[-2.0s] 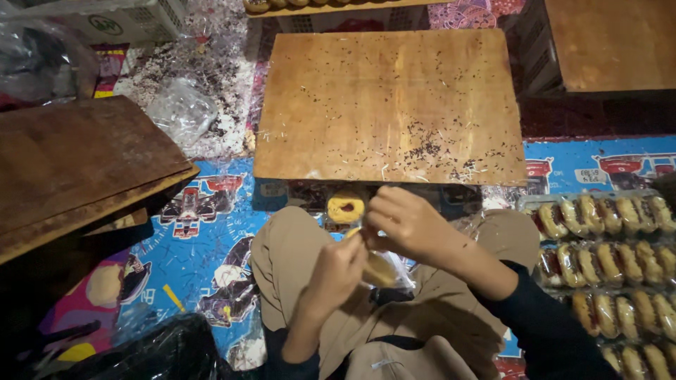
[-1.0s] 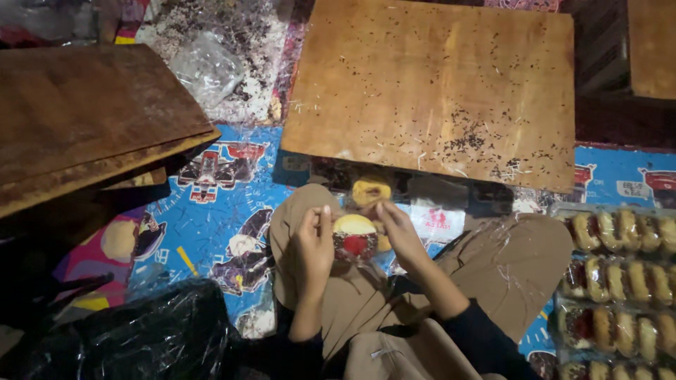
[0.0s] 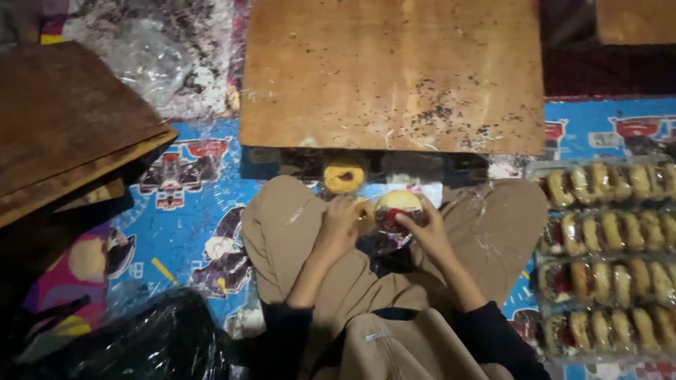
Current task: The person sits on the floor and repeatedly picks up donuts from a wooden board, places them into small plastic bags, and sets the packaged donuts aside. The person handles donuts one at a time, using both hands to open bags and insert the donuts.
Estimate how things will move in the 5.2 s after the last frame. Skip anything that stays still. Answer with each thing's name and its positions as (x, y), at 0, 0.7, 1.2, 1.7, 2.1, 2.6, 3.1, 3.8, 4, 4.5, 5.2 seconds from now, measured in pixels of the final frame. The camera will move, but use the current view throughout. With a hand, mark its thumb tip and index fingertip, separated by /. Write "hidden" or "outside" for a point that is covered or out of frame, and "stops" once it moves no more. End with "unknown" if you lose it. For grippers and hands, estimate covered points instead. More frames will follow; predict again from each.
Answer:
bagged donut with red jam: (398, 212) (428, 217) (551, 190) (628, 184) (648, 173) stops
bagged golden donut: (361, 215) (411, 215) (534, 179) hidden hidden hidden hidden hidden hidden hidden hidden
pair of bagged donuts: (343, 176) (343, 176) (343, 176) (354, 174) (345, 183) (451, 250) outside outside stops
bagged golden donut: hidden (372, 208) (372, 208) (372, 208) (372, 208) (372, 208) (372, 208) (360, 178) (350, 172) (410, 215) (636, 236)
bagged donut with red jam: hidden hidden hidden hidden hidden (376, 159) (376, 159) (399, 193) (405, 203) (420, 226) (633, 242)
left hand: (350, 225)/(354, 208) (402, 203)/(425, 212) (443, 214)/(453, 207) (355, 194)/(353, 166) (350, 202)/(342, 169) (438, 238)/(449, 244) (405, 231)/(401, 218) (363, 194)/(360, 166) (358, 182)/(346, 161) (406, 220)/(414, 206) (400, 245)/(407, 256)
right hand: (396, 219)/(400, 200) (440, 210)/(447, 192) (519, 205)/(568, 175) (615, 192)/outside (609, 224)/(657, 213) (441, 274)/(460, 207) (663, 176)/outside (661, 212)/outside (641, 244)/outside (436, 262)/(459, 198) (594, 239)/(669, 236)

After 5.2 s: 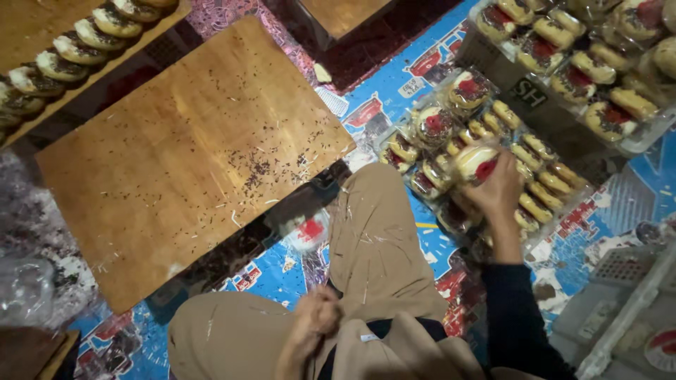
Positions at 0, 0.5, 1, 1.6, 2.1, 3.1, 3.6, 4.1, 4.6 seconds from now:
light wooden board: (195, 164) (195, 164) (201, 167) outside outside (268, 72) outside outside outside
left hand: (321, 296)/(334, 300) outside (115, 291)/(125, 292) (17, 332)/(38, 321) (74, 355)/(80, 341) (215, 199)/(209, 194) (337, 80)/(333, 75) (224, 316)/(227, 307) (219, 348)/(224, 337)
right hand: (448, 186)/(487, 151) (424, 163)/(443, 139) (353, 134)/(353, 139) (90, 310)/(78, 297) outside (413, 10)/(412, 13) (364, 38)/(362, 30) (311, 202)/(309, 200) (307, 215)/(307, 212)

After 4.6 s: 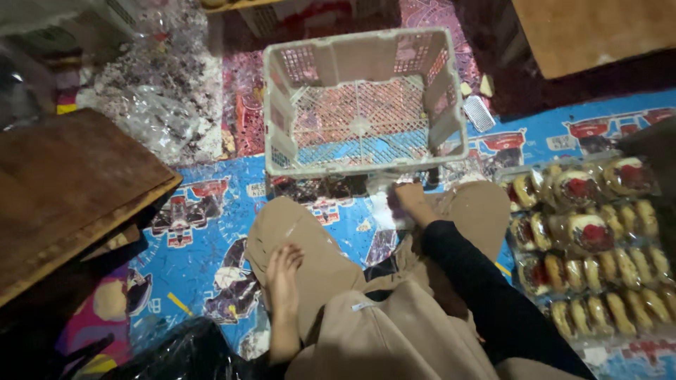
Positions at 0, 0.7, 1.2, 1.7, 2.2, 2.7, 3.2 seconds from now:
light wooden board: (597, 30) (597, 30) (597, 30) (593, 14) (601, 25) (512, 87) (378, 121)
small clear plastic bag with red logo: (391, 201) (406, 117) (273, 141) (272, 176) (314, 182) (362, 151) (254, 168)
left hand: (286, 253)/(292, 248) (420, 136)/(419, 116) (264, 135)/(273, 127) (259, 170)/(265, 163) (302, 170)/(308, 165) (366, 132)/(371, 132) (261, 158)/(257, 154)
right hand: (396, 195)/(398, 193) (415, 146)/(418, 125) (353, 49)/(348, 42) (542, 61)/(525, 61) (533, 74)/(532, 82) (405, 151)/(411, 150) (390, 216)/(395, 207)

